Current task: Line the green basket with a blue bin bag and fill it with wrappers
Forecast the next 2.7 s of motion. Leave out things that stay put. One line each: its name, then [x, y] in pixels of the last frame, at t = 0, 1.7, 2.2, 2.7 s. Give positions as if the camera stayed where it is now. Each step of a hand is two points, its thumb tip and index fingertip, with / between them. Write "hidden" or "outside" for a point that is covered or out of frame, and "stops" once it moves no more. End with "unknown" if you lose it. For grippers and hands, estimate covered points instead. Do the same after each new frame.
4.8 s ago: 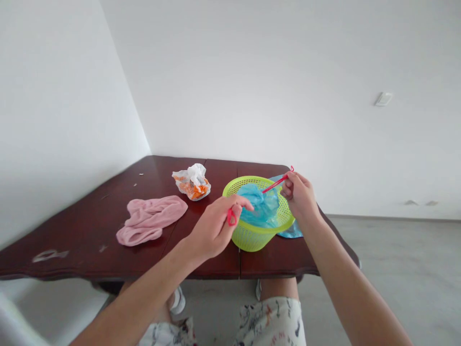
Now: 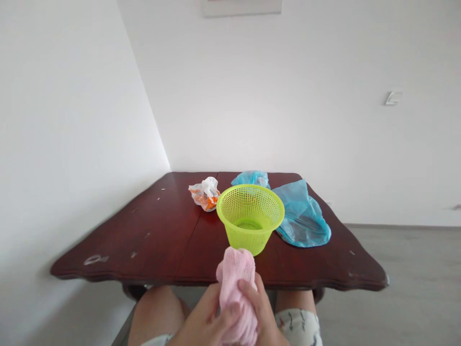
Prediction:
green plastic basket: [250, 219] [255, 222] [249, 218] [253, 203]
pink cloth: [237, 293] hidden [248, 213] [188, 200]

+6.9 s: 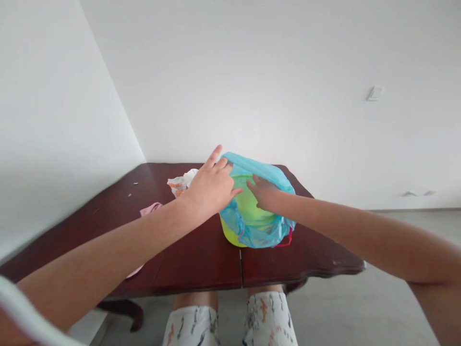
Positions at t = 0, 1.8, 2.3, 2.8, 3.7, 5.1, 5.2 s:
blue drawstring bin bag: [261, 204] [256, 222] [252, 210] [241, 198] [242, 206] [243, 198] [241, 198]
left hand: [240, 188]/[227, 186] [237, 185]/[242, 183] [224, 197]/[231, 188] unknown

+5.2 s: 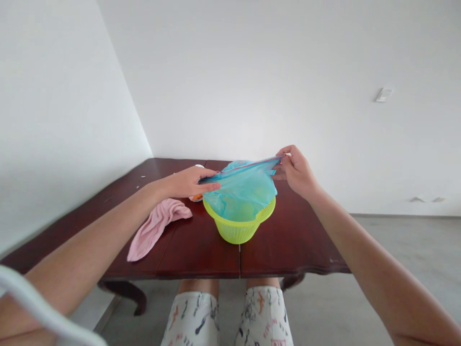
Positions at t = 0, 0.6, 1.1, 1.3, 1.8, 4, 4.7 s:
blue drawstring bin bag: [242, 191] [240, 197] [241, 204] [240, 201] [242, 204] [242, 208] [244, 207]
left hand: [222, 189]/[217, 189] [210, 217]/[205, 210] [205, 229]/[207, 230] [211, 228]/[209, 224] [213, 251]/[218, 233] [246, 185]/[242, 190] [208, 188]/[198, 176]
right hand: [276, 155]/[279, 157] [279, 205]/[279, 211] [275, 229]/[275, 235] [273, 223]/[268, 228] [274, 222]/[263, 223] [252, 183]/[244, 190] [275, 247]/[273, 239]

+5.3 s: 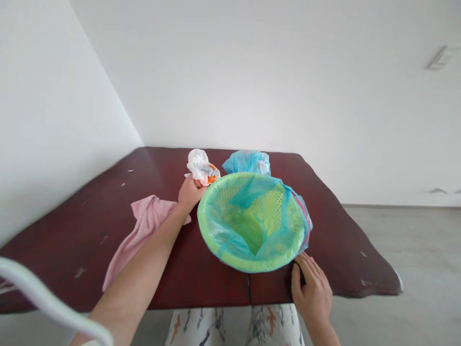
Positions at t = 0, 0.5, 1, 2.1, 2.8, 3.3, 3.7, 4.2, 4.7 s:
blue drawstring bin bag: [254, 220] [254, 220] [254, 220] [255, 221] [253, 233] [249, 235] [249, 222] [250, 222] [248, 215]
white and orange wrappers: [202, 168] [248, 160] [243, 229] [240, 220] stops
left hand: [208, 185]/[200, 180] [213, 175]/[240, 154] [243, 233]/[264, 235] [210, 246]/[213, 246] [210, 252]/[213, 252] [210, 229]/[192, 232] [165, 182]/[187, 190] [214, 191]/[203, 182] [211, 170]/[209, 168]
right hand: [295, 267]/[290, 256] [294, 267]/[290, 256] [294, 266]/[290, 255] [295, 265]/[290, 257] [254, 276]/[246, 276] [289, 236]/[296, 246] [316, 203]/[323, 212] [313, 207]/[305, 212] [300, 212]/[302, 213]

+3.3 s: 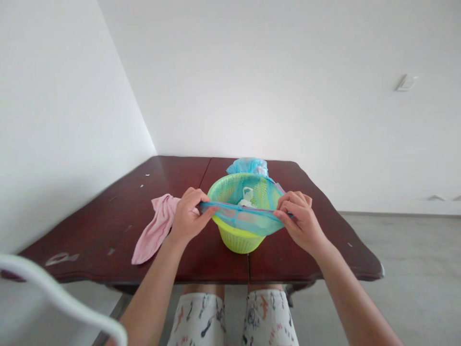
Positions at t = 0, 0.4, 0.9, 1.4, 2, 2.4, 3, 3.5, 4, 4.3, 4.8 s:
blue drawstring bin bag: [247, 208] [247, 200] [249, 204] [247, 201] [251, 202] [251, 199] [254, 198] [255, 193] [258, 195] [270, 209] [268, 213]
left hand: [220, 205]/[206, 209] [191, 170]/[202, 181] [222, 183]/[213, 177] [219, 169]/[217, 167] [226, 166]/[225, 156] [226, 162]/[229, 148] [239, 146]/[238, 146] [231, 157]/[210, 170] [249, 113]/[253, 119] [322, 167]/[294, 112] [311, 142]/[288, 178]
right hand: [275, 209]/[282, 219] [297, 190]/[304, 198] [294, 192]/[291, 199] [285, 196]/[289, 201] [289, 200]/[295, 194] [298, 167]/[308, 166] [293, 162]/[296, 153] [316, 145]/[329, 140] [307, 138]/[312, 142] [303, 114]/[305, 113] [297, 136]/[286, 131]

